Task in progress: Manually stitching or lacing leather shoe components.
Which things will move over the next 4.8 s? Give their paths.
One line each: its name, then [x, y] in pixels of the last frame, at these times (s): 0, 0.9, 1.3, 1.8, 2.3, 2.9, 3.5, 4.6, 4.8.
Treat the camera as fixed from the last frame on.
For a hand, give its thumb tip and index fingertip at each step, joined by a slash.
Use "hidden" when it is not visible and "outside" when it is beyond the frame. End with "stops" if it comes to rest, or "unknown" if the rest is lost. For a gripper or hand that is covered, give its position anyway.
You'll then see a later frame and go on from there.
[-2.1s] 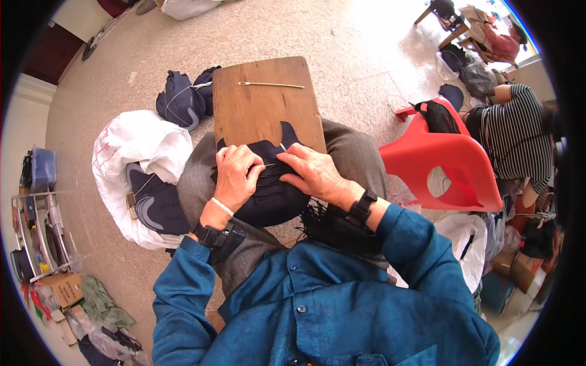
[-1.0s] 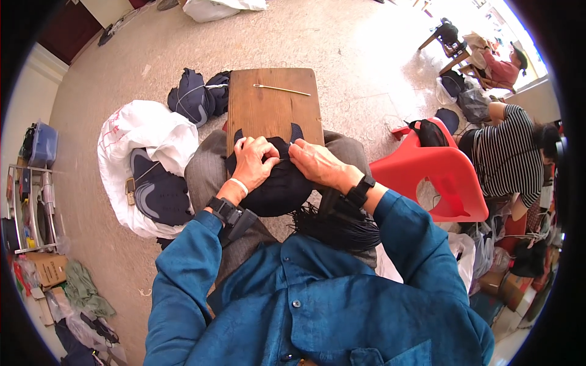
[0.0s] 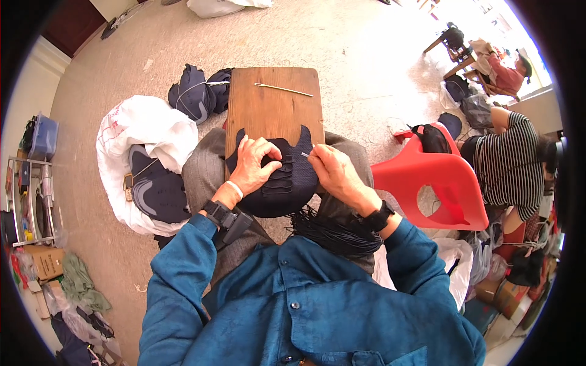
navy shoe upper with black lacing: [280, 177] [282, 189] [282, 196] [268, 190] [259, 186] [273, 183] [284, 180] [288, 183] [287, 184]
left hand: [279, 165]/[277, 161] [276, 155]/[273, 152] [278, 198]/[283, 188] [266, 200]/[276, 203] [266, 201]/[275, 205] [271, 171]/[270, 172] [283, 164]/[279, 161] stops
right hand: [311, 160]/[316, 159] [298, 147]/[299, 150] [288, 204]/[287, 199] [274, 228]/[274, 222] [273, 232]/[271, 224] [303, 168]/[303, 164] [302, 165]/[303, 162] unknown

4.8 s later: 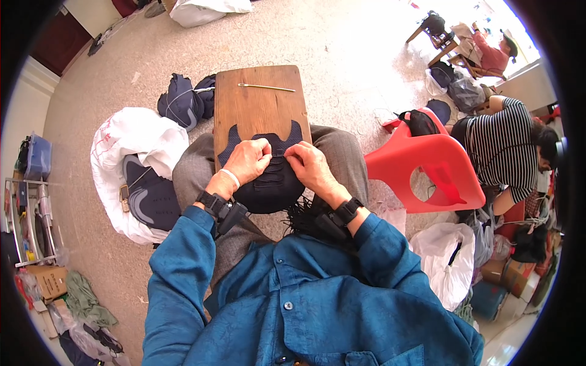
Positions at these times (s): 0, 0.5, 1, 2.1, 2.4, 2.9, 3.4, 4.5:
navy shoe upper with black lacing: [272, 171] [263, 170] [262, 178] [173, 263] [170, 256] stops
navy shoe upper without lacing: [151, 196] [151, 196] [151, 196] [151, 196] [151, 196] [169, 184] [152, 196] [270, 147]
left hand: [270, 156]/[266, 154] [242, 186]/[226, 183] [262, 196]/[259, 201] [181, 273]/[190, 277] [180, 247]/[182, 248] [188, 208]/[193, 215] [170, 212]/[176, 216] [217, 140]/[234, 140]
right hand: [289, 156]/[289, 155] [298, 159]/[304, 132] [307, 153]/[316, 128] [281, 136]/[274, 119] [284, 138]/[279, 121] [291, 140]/[285, 120] [285, 143]/[278, 124] [291, 131]/[295, 123]

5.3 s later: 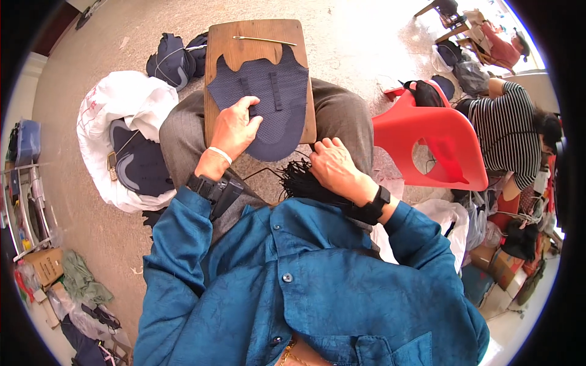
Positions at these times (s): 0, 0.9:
black shoelace: [300, 155] [277, 180]
left hand: [261, 117]/[258, 103] [105, 127]/[110, 129]
right hand: [311, 164]/[316, 162] [339, 182]/[338, 180]

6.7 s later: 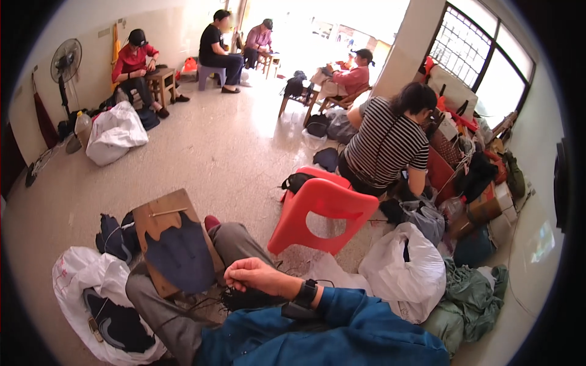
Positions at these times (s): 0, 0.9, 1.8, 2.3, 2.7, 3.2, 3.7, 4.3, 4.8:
black shoelace: [215, 291] [216, 289] [197, 257] [200, 259] [199, 261] [201, 270] stops
right hand: [230, 273]/[226, 279] [250, 247]/[244, 245] [201, 255]/[203, 256] [203, 261]/[204, 260] [201, 263]/[204, 263] [204, 269]/[204, 271] [205, 267]/[205, 270] [207, 271]/[208, 269] [209, 273]/[209, 272]

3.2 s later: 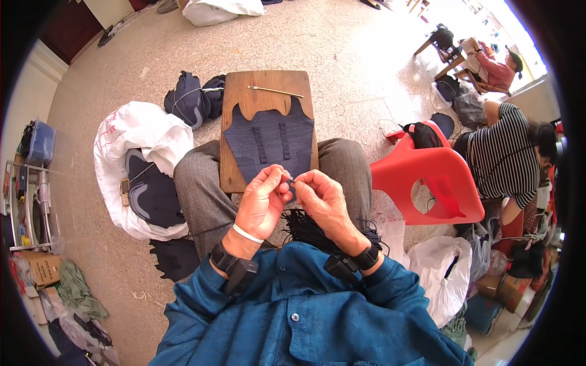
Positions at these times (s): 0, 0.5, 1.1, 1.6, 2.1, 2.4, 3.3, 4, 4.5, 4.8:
black shoelace: [290, 182] [290, 181] [291, 184] [294, 180] [301, 181] [307, 179] [304, 183] [298, 187] [289, 211] [307, 200]
left hand: [274, 169]/[280, 168] [277, 172]/[281, 170] [281, 174]/[283, 175] [284, 170]/[284, 171] [294, 170]/[292, 171] [300, 170]/[298, 170] [295, 172]/[297, 174] [290, 177]/[289, 180] [243, 179]/[257, 178] [219, 167]/[233, 164]
right hand: [296, 183]/[294, 185] [298, 181]/[294, 184] [297, 186]/[299, 185] [297, 190]/[298, 188] [303, 186]/[303, 187] [312, 183]/[310, 186] [309, 185]/[306, 186] [301, 190]/[297, 188] [329, 185]/[316, 179] [373, 181]/[369, 174]

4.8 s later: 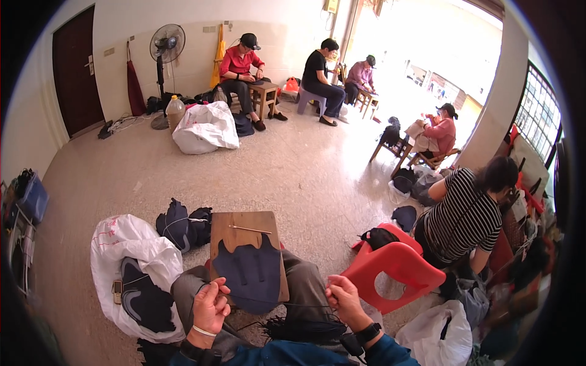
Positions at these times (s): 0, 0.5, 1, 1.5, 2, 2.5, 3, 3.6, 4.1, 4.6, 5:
black shoelace: [279, 305] [270, 282] [276, 290] [293, 295] [284, 282] [254, 287] [257, 285] [255, 312] [254, 304] stops
left hand: [212, 282]/[223, 280] [285, 288]/[289, 301] [294, 311]/[292, 320] [289, 341]/[280, 344] [246, 291]/[250, 283] [242, 280]/[243, 270] [240, 279]/[241, 271] [243, 294]/[250, 293] stops
right hand: [331, 284]/[328, 280] [284, 264]/[277, 266] [270, 285]/[266, 285] [292, 266]/[286, 267] [287, 272]/[284, 276] [260, 289]/[259, 291] [263, 290]/[262, 291] [264, 293]/[265, 294] [259, 298]/[258, 298] stops

